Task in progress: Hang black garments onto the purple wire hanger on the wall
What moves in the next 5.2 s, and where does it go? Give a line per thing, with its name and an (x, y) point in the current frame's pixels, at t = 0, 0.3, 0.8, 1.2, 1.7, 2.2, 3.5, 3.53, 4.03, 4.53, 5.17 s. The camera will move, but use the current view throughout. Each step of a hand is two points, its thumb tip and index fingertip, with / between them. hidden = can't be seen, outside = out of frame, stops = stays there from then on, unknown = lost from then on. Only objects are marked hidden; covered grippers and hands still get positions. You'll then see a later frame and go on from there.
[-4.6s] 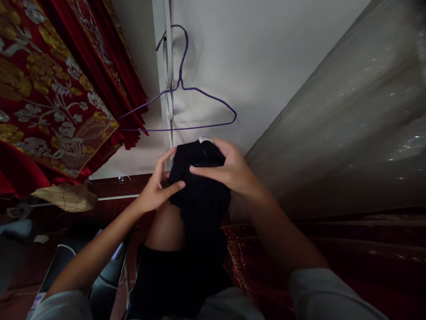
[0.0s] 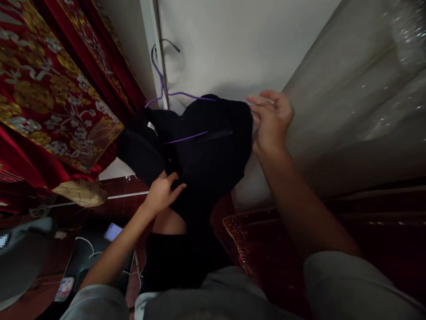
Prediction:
black top: (196, 156) (184, 149) (180, 149) (180, 151) (180, 157) (178, 154) (176, 154) (178, 152) (187, 192) (175, 182) (184, 172)
left hand: (183, 184)/(178, 182) (185, 189)/(180, 187) (183, 199)/(163, 177) (185, 200)/(160, 178) (182, 203)/(183, 199) (179, 201)/(180, 201) unknown

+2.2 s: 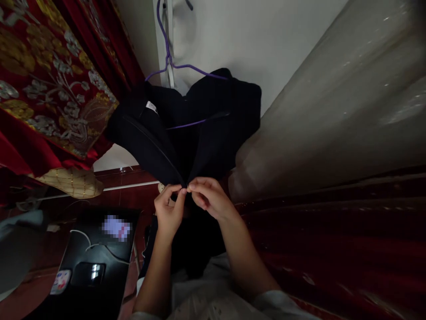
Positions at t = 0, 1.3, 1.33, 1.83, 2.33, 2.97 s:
black top: (185, 138) (182, 137) (182, 137) (197, 178) (184, 167) (188, 159)
right hand: (188, 184)/(188, 190) (184, 150)/(188, 156) (186, 152)/(190, 157) (180, 164)/(185, 150) (182, 149)/(178, 147) (197, 92)/(190, 102)

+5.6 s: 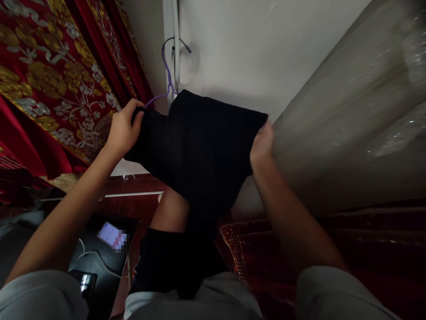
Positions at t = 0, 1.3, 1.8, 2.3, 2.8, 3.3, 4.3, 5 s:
black top: (198, 151) (167, 182) (180, 145) (174, 159) (164, 159) (177, 153) (175, 153) (182, 151)
purple wire hanger: (170, 93) (188, 116) (198, 76) (185, 91) (185, 97) stops
left hand: (147, 108)/(147, 108) (126, 132)/(134, 130) (150, 171)/(135, 162) (146, 198)/(144, 204) (148, 212)/(147, 213) (183, 197)/(176, 178) (177, 192)/(183, 191) (194, 187)/(195, 191)
right hand: (254, 114)/(231, 117) (204, 153)/(211, 124) (213, 125)/(230, 86) (208, 147)/(221, 109) (173, 182)/(171, 178) (184, 193)/(181, 190) (185, 188)/(187, 198) (191, 194)/(196, 188)

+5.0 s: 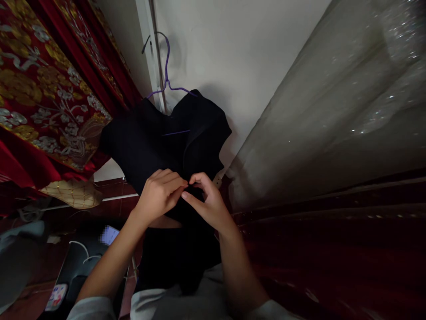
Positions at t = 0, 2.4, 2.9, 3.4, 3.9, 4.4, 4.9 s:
black top: (170, 149) (178, 171) (169, 182) (180, 173) (188, 172) (186, 168) (197, 149)
left hand: (185, 185)/(186, 188) (140, 123)/(140, 117) (156, 177)/(164, 160) (168, 178)/(159, 187) (141, 174)/(140, 178) (136, 123)/(144, 116) (124, 116)/(125, 113)
right hand: (183, 191)/(187, 185) (219, 163)/(214, 161) (155, 191)/(153, 168) (172, 127)/(165, 123) (211, 130)/(219, 135) (213, 133)/(221, 102) (253, 82)/(229, 97)

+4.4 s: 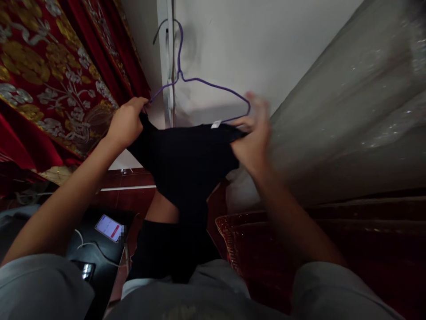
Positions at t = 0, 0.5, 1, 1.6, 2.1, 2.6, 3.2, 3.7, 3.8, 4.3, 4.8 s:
black top: (190, 164) (203, 146) (194, 144) (171, 165) (159, 190) (174, 130) (187, 145) (166, 142) (166, 141) (174, 142) (174, 143)
purple wire hanger: (186, 91) (176, 80) (177, 79) (130, 101) (122, 147) (149, 45) (167, 94) stops
left hand: (143, 114)/(152, 106) (132, 105)/(133, 101) (144, 94)/(137, 93) (143, 115)/(140, 102) (118, 136)/(121, 139) (147, 144)/(155, 130) (163, 169)/(147, 177) (174, 188)/(165, 176) (173, 191)/(166, 177) (187, 204)/(183, 200) unknown
right hand: (221, 131)/(234, 100) (272, 81)/(243, 95) unknown

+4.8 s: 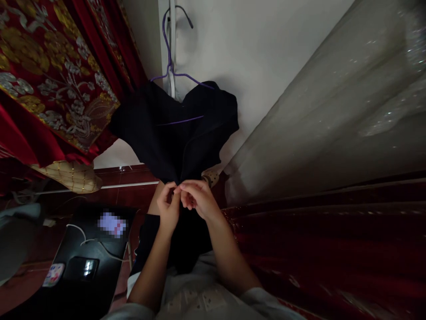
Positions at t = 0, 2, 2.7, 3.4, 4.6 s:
black top: (176, 135) (200, 156) (192, 187) (185, 159) (189, 158)
right hand: (179, 184)/(175, 193) (208, 168)/(204, 172) (200, 174)/(192, 174) (186, 116)/(190, 121) (201, 119)/(212, 121)

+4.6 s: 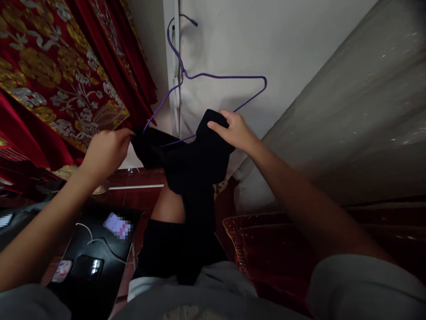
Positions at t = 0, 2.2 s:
black top: (193, 164) (191, 144)
purple wire hanger: (193, 93) (174, 78)
left hand: (128, 145)/(132, 146) (146, 93)/(145, 96)
right hand: (207, 125)/(219, 127) (241, 114)/(236, 117)

